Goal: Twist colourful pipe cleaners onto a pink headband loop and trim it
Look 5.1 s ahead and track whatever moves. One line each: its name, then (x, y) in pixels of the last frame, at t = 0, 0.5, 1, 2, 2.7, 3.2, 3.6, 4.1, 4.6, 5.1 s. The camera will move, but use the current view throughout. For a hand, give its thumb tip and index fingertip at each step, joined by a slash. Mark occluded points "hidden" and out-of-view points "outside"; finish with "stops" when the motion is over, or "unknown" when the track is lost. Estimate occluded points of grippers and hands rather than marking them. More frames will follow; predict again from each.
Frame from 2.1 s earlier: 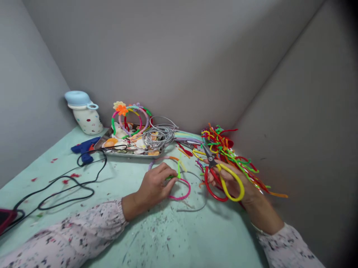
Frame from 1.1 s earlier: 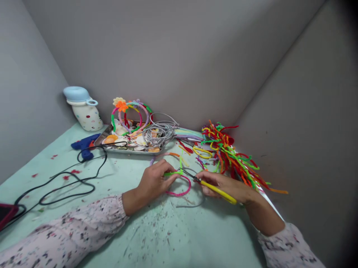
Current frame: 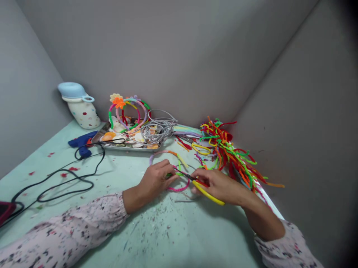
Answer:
scissors with red and yellow handles: (198, 184) (205, 168) (208, 183) stops
multicoloured wrapped headband: (166, 152) (166, 151) (164, 151) (176, 137) (194, 125) (187, 130) (187, 134) (184, 132) (185, 132) (179, 142)
left hand: (179, 176)/(174, 177) (177, 174)/(180, 170) (175, 173)/(177, 172) (180, 184)/(185, 184) (171, 160)/(172, 155) (178, 167)/(176, 167) (178, 166)/(180, 165) (180, 167)/(181, 169) (180, 167)/(181, 169) (165, 150)/(166, 153)
right hand: (193, 188)/(193, 184) (206, 169)/(207, 165) (195, 172)/(193, 167) unknown

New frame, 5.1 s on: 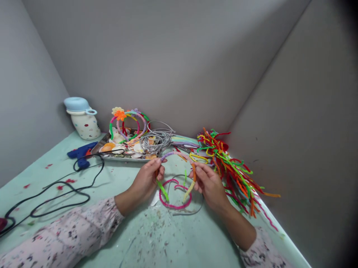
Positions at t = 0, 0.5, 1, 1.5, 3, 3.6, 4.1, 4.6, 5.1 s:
multicoloured wrapped headband: (176, 153) (181, 158) (181, 161) (176, 150) (177, 150) (186, 158) (182, 156) (178, 145) (169, 149)
left hand: (163, 160)/(164, 164) (166, 164)/(164, 169) (166, 165)/(165, 170) (158, 158)/(162, 157) (164, 161)/(166, 159) (183, 188)/(182, 187) (182, 188)/(181, 189) (177, 174)/(176, 177) (173, 170)/(175, 173)
right hand: (196, 168)/(191, 165) (206, 162)/(203, 168) (200, 166)/(200, 174) (197, 170)/(200, 161) (192, 173)/(190, 177) (183, 181)/(181, 185) (185, 184)/(180, 184) (187, 177)/(183, 177) (183, 183)/(179, 184)

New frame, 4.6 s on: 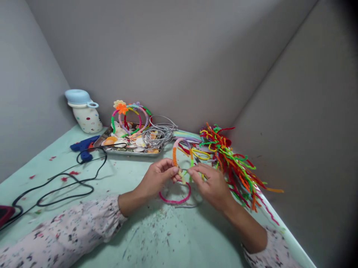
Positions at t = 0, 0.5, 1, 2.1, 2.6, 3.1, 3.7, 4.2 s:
multicoloured wrapped headband: (181, 139) (172, 143) (178, 139) (179, 143) (185, 145) (184, 147) (184, 148) (186, 150)
left hand: (180, 168)/(179, 171) (176, 163)/(177, 167) (175, 162)/(176, 163) (178, 164)/(180, 157) (176, 162)/(180, 162) (170, 160)/(172, 158) (174, 164)/(175, 160) (180, 170)/(180, 161)
right hand: (189, 171)/(186, 171) (186, 177)/(182, 178) (197, 165)/(199, 160) (186, 180)/(182, 179) (200, 161)/(202, 153) (203, 160)/(197, 164) (201, 162)/(195, 165) (198, 163)/(193, 166)

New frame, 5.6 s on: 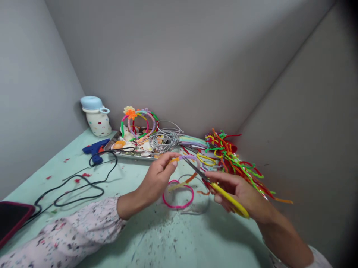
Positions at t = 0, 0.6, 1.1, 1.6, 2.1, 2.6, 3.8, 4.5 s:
scissors with red and yellow handles: (213, 185) (203, 184) (203, 182) (204, 183) (206, 182) (210, 189) stops
multicoloured wrapped headband: (191, 158) (191, 157) (190, 159) (190, 158) (190, 160) (194, 174) (195, 177) (195, 177)
left hand: (178, 161)/(182, 159) (176, 162)/(177, 158) (177, 162)/(178, 159) (177, 162)/(178, 160) (176, 163)/(178, 161) (179, 169)/(180, 169) stops
right hand: (211, 196)/(201, 175) (200, 193)/(193, 176) (202, 188)/(193, 176) (203, 189)/(193, 177) (205, 190)/(196, 176) (212, 192)/(201, 181) stops

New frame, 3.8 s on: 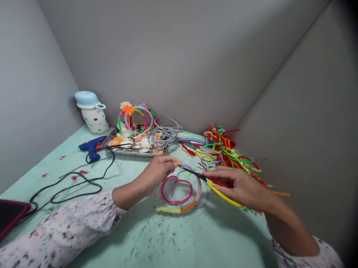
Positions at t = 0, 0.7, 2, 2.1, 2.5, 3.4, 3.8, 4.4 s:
scissors with red and yellow handles: (210, 183) (210, 183) (210, 181) (210, 180) (208, 176) (210, 183) (207, 183) (212, 171)
right hand: (212, 185)/(201, 176) (212, 185)/(201, 175) (210, 183)/(200, 176) (210, 184)/(200, 176) (211, 179)/(212, 184) (211, 186)/(200, 174) (210, 187)/(200, 173) (215, 173)/(209, 164)

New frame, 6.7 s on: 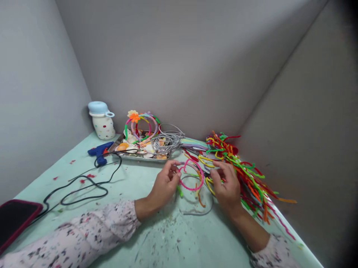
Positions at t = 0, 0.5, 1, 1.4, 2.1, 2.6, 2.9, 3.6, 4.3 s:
pink pipe cleaner: (192, 189) (192, 181) (205, 190) (200, 184) (195, 160) (207, 168) (215, 174) (179, 204) (187, 202)
left hand: (182, 174)/(181, 165) (176, 167)/(178, 167) (198, 192)/(198, 181) (202, 195)/(201, 202) (168, 158)/(166, 169) (175, 161)/(167, 172) (181, 170)/(171, 179) (177, 163)/(179, 169) (186, 174)/(187, 179)
right hand: (213, 171)/(212, 163) (201, 184)/(195, 182) (210, 174)/(204, 174) (205, 174)/(201, 178) (226, 162)/(222, 158) (243, 172)/(243, 179) unknown

